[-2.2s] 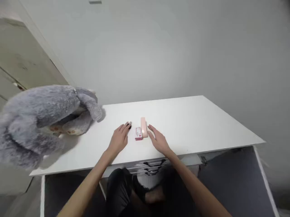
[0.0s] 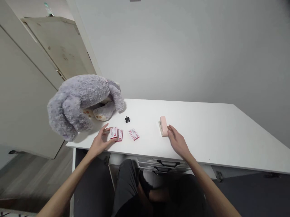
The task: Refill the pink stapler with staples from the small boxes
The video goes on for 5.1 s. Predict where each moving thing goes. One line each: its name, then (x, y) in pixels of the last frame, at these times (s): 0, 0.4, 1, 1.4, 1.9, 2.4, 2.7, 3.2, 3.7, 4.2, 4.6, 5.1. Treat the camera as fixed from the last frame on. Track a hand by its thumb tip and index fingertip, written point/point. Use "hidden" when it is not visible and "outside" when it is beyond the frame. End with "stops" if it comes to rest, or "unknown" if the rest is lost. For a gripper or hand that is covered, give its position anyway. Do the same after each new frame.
pink stapler: (164, 126) (164, 126) (164, 126) (164, 126) (164, 126) (164, 128) (161, 131) (162, 135) (169, 133) (170, 133) (170, 136) (169, 137)
red and white staple box: (114, 133) (117, 132) (122, 130) (125, 129) (125, 129) (123, 129) stops
red and white staple box: (120, 135) (119, 136) (125, 131) (128, 128) stops
red and white staple box: (134, 134) (134, 134) (134, 130) (134, 126) stops
left hand: (117, 138)/(108, 124) (120, 145)/(118, 130) (134, 135)/(134, 127) (132, 132)/(125, 118) (132, 132)/(126, 120) (136, 133)/(134, 123) (154, 138)/(153, 129) (160, 137)/(156, 138) (171, 138)/(167, 138) (167, 137)/(169, 135) (168, 139)/(169, 139) (170, 141)/(168, 140)
right hand: (169, 131)/(168, 125) (169, 132)/(168, 125) (169, 131)/(168, 125) (170, 131)/(169, 125) (164, 133)/(168, 125) (166, 131)/(167, 127) (164, 135)/(164, 130) (163, 136)/(162, 134) (169, 130)/(167, 130) (170, 130)/(166, 130) (169, 132)/(165, 131) (169, 133)/(163, 132)

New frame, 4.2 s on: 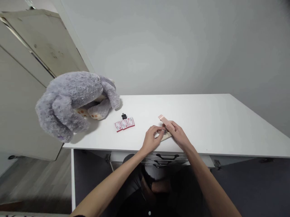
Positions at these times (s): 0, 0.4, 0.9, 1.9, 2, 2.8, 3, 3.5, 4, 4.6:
pink stapler: (166, 127) (166, 130) (166, 132) (154, 124) (149, 119) (134, 111) stops
red and white staple box: (131, 122) (131, 122) (131, 122) (131, 122) (131, 122) (131, 122) (131, 122) (131, 122) (151, 128) (152, 128)
silver strip of staples: hidden hidden hidden hidden hidden (143, 132) (146, 133) (155, 132) hidden hidden
left hand: (164, 132)/(166, 130) (165, 133)/(165, 133) (167, 135)/(165, 134) (134, 131)/(134, 134) (133, 131)/(134, 133) (142, 130)/(140, 128) (144, 130)/(143, 129) (134, 125)/(132, 118) (154, 135)/(152, 122) (151, 126)/(149, 122)
right hand: (166, 125)/(163, 124) (166, 126)/(161, 126) (165, 128)/(160, 126) (154, 124)/(155, 123) (148, 120)/(151, 118) (141, 135)/(140, 129) (145, 135)/(144, 132) (154, 134)/(153, 131) (153, 135)/(152, 132) (156, 133)/(153, 132)

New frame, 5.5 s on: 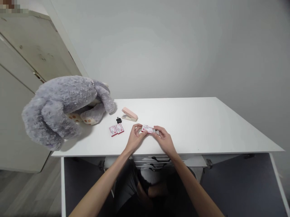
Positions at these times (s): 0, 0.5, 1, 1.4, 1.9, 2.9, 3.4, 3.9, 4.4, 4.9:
red and white staple box: (148, 130) (147, 128) (148, 132) (141, 134) (126, 127) stops
left hand: (147, 131)/(142, 127) (145, 129)/(142, 125) (153, 136)/(148, 124) (147, 137)/(142, 124) (137, 143)/(136, 140) (133, 137)/(127, 144) stops
right hand: (153, 133)/(153, 130) (159, 128)/(156, 122) (154, 131)/(150, 127) (155, 131)/(150, 126) (153, 134)/(149, 134) (152, 136)/(151, 136) (151, 137)/(151, 137) (151, 136)/(151, 137) (148, 137)/(148, 138) (141, 125)/(143, 121)

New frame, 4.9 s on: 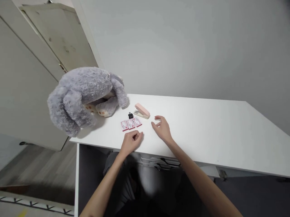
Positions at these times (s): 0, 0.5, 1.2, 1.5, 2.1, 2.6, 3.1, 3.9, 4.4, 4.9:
pink stapler: (142, 112) (142, 111) (165, 135) (169, 137) (176, 136) (175, 138) (174, 134) (176, 136) stops
red and white staple box: (137, 122) (137, 122) (137, 122) (137, 122) (137, 122) (137, 122) (142, 126) (148, 134) (139, 131) (138, 130)
left hand: (142, 133)/(137, 141) (142, 133)/(137, 141) (163, 137)/(158, 138) (166, 139)/(159, 140) (169, 142)/(167, 136) (154, 129)/(154, 129) (144, 132)/(145, 125) (146, 134)/(145, 127) (135, 126)/(134, 126) (135, 126)/(133, 124)
right hand: (152, 122)/(155, 118) (144, 115)/(146, 112) (169, 139)/(167, 133) (168, 139)/(167, 134) (181, 136)/(178, 130) (186, 140)/(188, 135) (186, 137)/(188, 132) (153, 138)/(148, 135) (145, 134)/(145, 129) (145, 133)/(145, 128)

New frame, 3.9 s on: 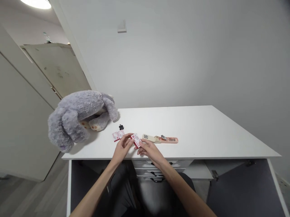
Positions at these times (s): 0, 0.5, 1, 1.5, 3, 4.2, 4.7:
red and white staple box: (136, 140) (129, 140) (129, 139) (127, 138) (126, 137) (129, 139) (128, 139)
left hand: (134, 140)/(133, 136) (125, 136)/(125, 136) (125, 136)/(124, 135) (123, 136)/(123, 133) (121, 136)/(121, 134) (126, 137)/(126, 135) (126, 134)/(127, 131)
right hand: (139, 142)/(137, 142) (134, 141)/(135, 138) (134, 140)/(135, 137) (134, 143)/(135, 144) (137, 140)/(137, 141) (134, 145)/(133, 145) (134, 145)/(135, 145)

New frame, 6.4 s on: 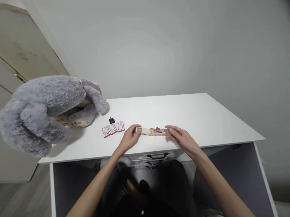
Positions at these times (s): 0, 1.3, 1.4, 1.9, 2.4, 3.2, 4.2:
pink stapler: (156, 131) (153, 133) (153, 133) (155, 133) (157, 133) (148, 134) (154, 131)
red and white staple box: (112, 128) (112, 128) (112, 128) (112, 128) (112, 128) (112, 128) (124, 130)
red and white staple box: (120, 126) (120, 126) (120, 126) (120, 126) (120, 126) (120, 126) (131, 131)
left hand: (141, 130)/(141, 127) (139, 131)/(140, 128) (139, 131)/(140, 128) (138, 131)/(140, 128) (144, 136)/(143, 131) (146, 140)/(143, 137) (132, 142)/(133, 132)
right hand: (169, 128)/(165, 128) (159, 131)/(156, 131) (158, 131)/(155, 132) (166, 136)/(165, 130) (166, 130)/(166, 125) (147, 139)/(144, 129) (157, 134)/(156, 136)

